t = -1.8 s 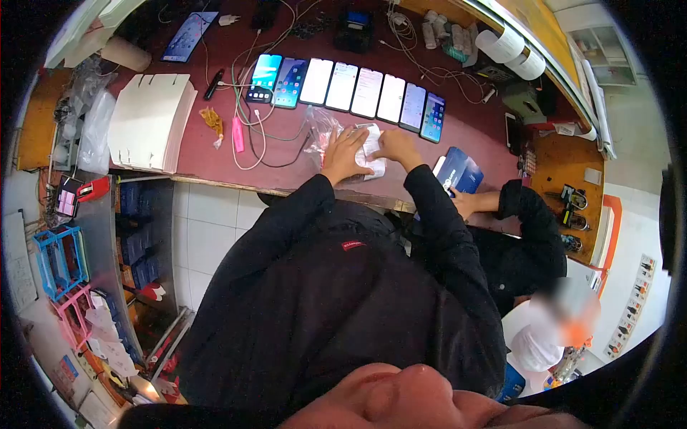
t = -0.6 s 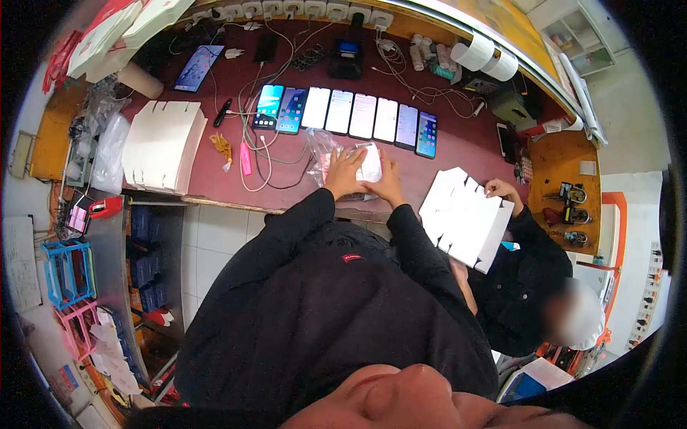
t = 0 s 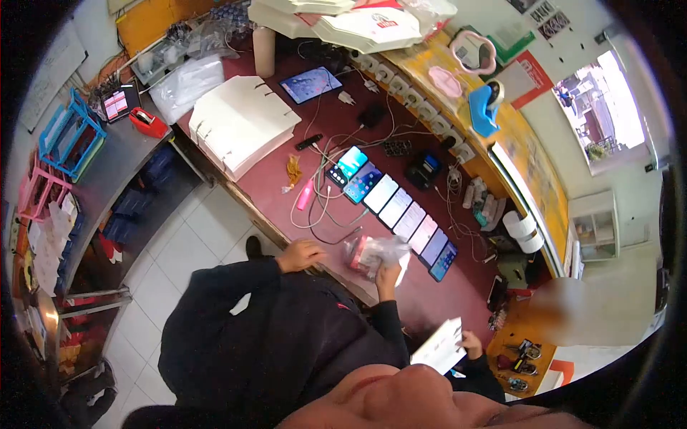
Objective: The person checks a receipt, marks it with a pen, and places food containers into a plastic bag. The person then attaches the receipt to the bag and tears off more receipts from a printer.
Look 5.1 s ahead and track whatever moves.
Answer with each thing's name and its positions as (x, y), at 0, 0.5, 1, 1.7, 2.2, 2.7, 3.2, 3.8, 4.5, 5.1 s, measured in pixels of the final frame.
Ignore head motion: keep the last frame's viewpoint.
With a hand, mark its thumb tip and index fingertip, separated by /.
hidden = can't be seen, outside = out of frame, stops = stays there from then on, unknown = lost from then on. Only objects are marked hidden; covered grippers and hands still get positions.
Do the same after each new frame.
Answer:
clear plastic bag with red contents and a white slip: (375, 256) (353, 124) hidden hidden hidden hidden hidden hidden hidden hidden
receipt with pink highlights: hidden hidden hidden (65, 203) (65, 203) (65, 201) (69, 200) (76, 235) (76, 293) (39, 272)
black pen: hidden hidden hidden hidden hidden hidden hidden hidden (77, 162) (87, 195)
orange-lidded food box: hidden hidden hidden (70, 209) (70, 209) (70, 209) (70, 209) (70, 209) (70, 209) (83, 204)
left hand: (324, 259)/(322, 254) (204, 263)/(201, 267) (206, 322)/(204, 326) (153, 226)/(153, 227) (86, 208)/(86, 210) (63, 201)/(61, 206) (71, 202)/(63, 192) (78, 221)/(76, 230) (74, 285)/(74, 293) (38, 275)/(42, 270)
right hand: (382, 257)/(382, 249) (380, 108)/(373, 117) (292, 71)/(303, 64) (122, 33)/(128, 22) (89, 52)/(93, 42) (56, 86)/(56, 76) (45, 104)/(44, 92) (120, 109)/(124, 108) (75, 166)/(78, 168) (85, 201)/(88, 194)

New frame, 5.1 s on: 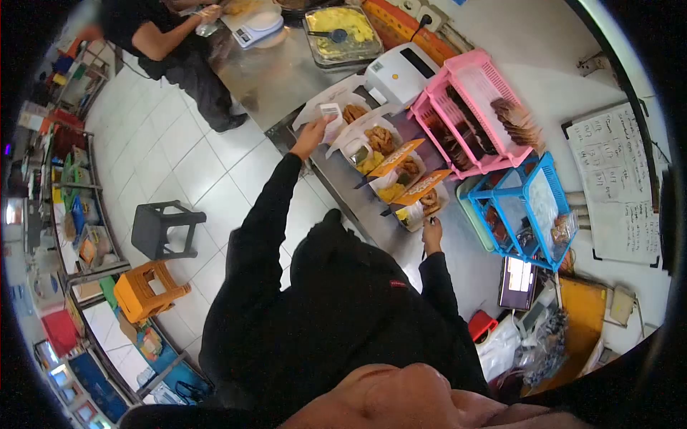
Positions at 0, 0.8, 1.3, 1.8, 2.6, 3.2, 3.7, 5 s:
receipt with pink highlights: (331, 114) (368, 97) hidden hidden (444, 207) (422, 265) (471, 344) (399, 281)
black pen: (432, 221) (434, 231) hidden hidden hidden hidden (451, 354) hidden
orange-lidded food box: (422, 206) (424, 209) (425, 206) (435, 227) (463, 264) stops
orange-lidded food box: (397, 177) (397, 177) (401, 179) (415, 205) (443, 222) (443, 222) hidden (440, 228)
orange-lidded food box: (371, 147) (371, 147) (374, 150) (394, 172) (416, 200) (433, 223) stops
orange-lidded food box: (343, 116) (343, 116) (344, 117) (371, 146) (394, 172) stops
left hand: (324, 119)/(334, 119) (369, 108)/(369, 103) (337, 84)/(343, 99) (364, 118)/(368, 137) (433, 229)/(451, 195) (431, 235)/(445, 205) (470, 398)/(545, 319) (391, 263)/(417, 243)
right hand: (424, 220)/(432, 216) (427, 228)/(433, 226) (434, 224)/(437, 222) (440, 241)/(445, 236) (440, 237)/(441, 225) (417, 297)/(415, 303) (434, 354)/(416, 347) (423, 273)/(442, 261)

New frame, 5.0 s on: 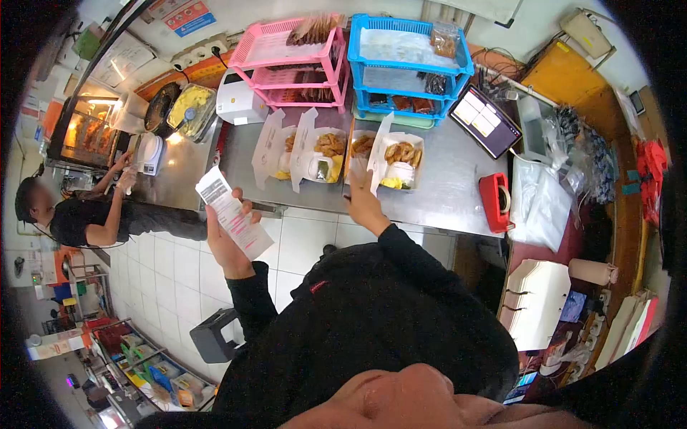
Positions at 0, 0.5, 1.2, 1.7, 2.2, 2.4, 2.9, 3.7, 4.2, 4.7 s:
receipt with pink highlights: (233, 212) (219, 240) (195, 268) (185, 308) (175, 280) (175, 280) (183, 297) (182, 262) (181, 243) (183, 245)
brown sauce sachet: hidden hidden hidden hidden hidden hidden hidden (281, 36) (274, 23) (283, 19)
left hand: (210, 206)/(221, 181) (195, 235)/(202, 214) (177, 271)/(176, 252) (173, 311)/(174, 300) (162, 280)/(164, 269) (162, 280)/(164, 269) (169, 297)/(172, 286) (167, 262)/(172, 253) (166, 242)/(170, 233) (168, 243)/(173, 234)
right hand: (350, 195)/(356, 171) (416, 161)/(416, 155) (300, 160)/(297, 152) (292, 186)/(290, 176) (292, 160)/(296, 157) (285, 154)/(288, 150) (250, 103)/(263, 103) (280, 34)/(285, 28) (273, 19)/(282, 15) (275, 16)/(279, 15)

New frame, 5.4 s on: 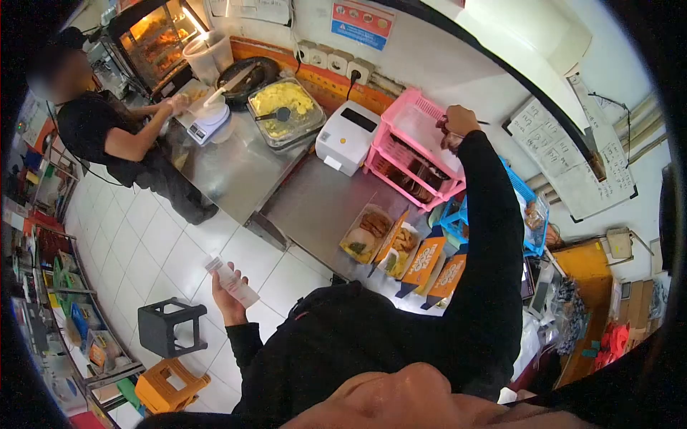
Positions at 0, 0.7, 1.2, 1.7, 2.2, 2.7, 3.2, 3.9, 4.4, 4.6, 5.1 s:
receipt with pink highlights: (232, 282) (230, 295) (232, 303) (245, 304) (254, 326) (409, 326) (511, 332) (526, 336) stops
black pen: hidden hidden hidden hidden hidden (508, 287) (534, 348) (538, 347) (535, 350) (534, 350) (526, 354)
brown sauce sachet: (449, 133) (416, 196) (358, 248) (358, 248) (358, 248) (358, 248) (358, 248) hidden hidden hidden hidden
left hand: (212, 271)/(219, 262) (212, 283)/(220, 275) (215, 290)/(222, 283) (231, 291)/(240, 284) (238, 312)/(248, 305) (393, 316)/(416, 301) (504, 321)/(526, 314) (523, 325)/(541, 317) (525, 326)/(540, 308) stops
right hand: (446, 120)/(451, 118) (406, 183)/(411, 181) (414, 227)/(426, 222) (450, 246)/(454, 249) (485, 257)/(484, 260) (533, 283)/(498, 282) (524, 346)/(524, 341) (523, 346)/(523, 342) (518, 350)/(517, 348) (516, 350)/(515, 348) (509, 355)/(510, 352)

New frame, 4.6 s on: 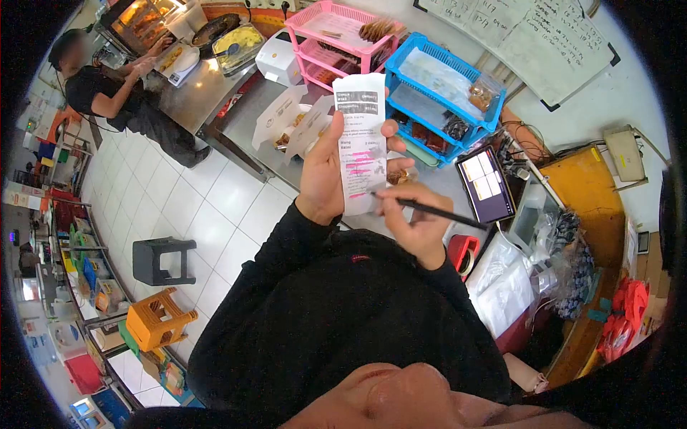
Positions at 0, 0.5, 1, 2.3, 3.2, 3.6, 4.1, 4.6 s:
receipt with pink highlights: (362, 144) (365, 147) (386, 151) (414, 152) (413, 149) (393, 182) (430, 209) (435, 202)
black pen: (435, 210) (419, 215) (440, 188) (468, 267) (491, 235) hidden hidden hidden
left hand: (334, 111)/(385, 97) (342, 109)/(388, 97) (362, 118)/(411, 116) (389, 104)/(452, 112) (395, 110)/(439, 112) (389, 158)/(413, 171) (330, 247)/(337, 240) (349, 231)/(352, 220)
right hand: (387, 198)/(383, 192) (375, 206)/(373, 197) (404, 173)/(400, 165) (477, 243)/(478, 246) (484, 230)/(492, 228) (395, 207)/(386, 203) (427, 216)/(425, 220) (404, 164)/(407, 163)

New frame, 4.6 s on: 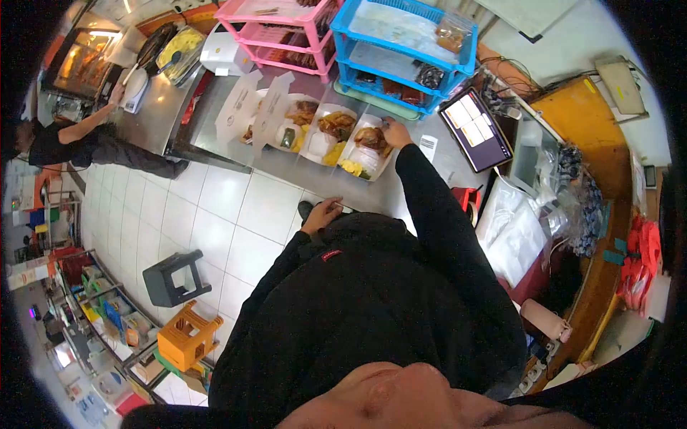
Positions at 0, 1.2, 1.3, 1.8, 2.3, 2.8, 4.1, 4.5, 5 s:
receipt with pink highlights: (426, 151) (426, 151) (426, 151) (426, 151) (426, 151) (426, 158) (470, 144) (464, 142) (460, 138)
orange-lidded food box: (367, 149) (399, 189) (400, 192) (398, 195) (388, 183) stops
left hand: (339, 209)/(340, 196) (381, 176)/(377, 159) (376, 187)/(374, 170) (364, 162)/(368, 166) (353, 151)/(364, 163) (330, 175)/(337, 179) (332, 168)/(332, 167) (329, 163)/(332, 175) (323, 163)/(327, 175)
right hand: (381, 126)/(385, 123) (424, 196)/(437, 188) (414, 204)/(432, 191) (416, 203)/(414, 203) (426, 199)/(415, 193) (421, 162)/(439, 158) (489, 164)/(528, 129) (480, 162)/(518, 126) (476, 157)/(509, 122)

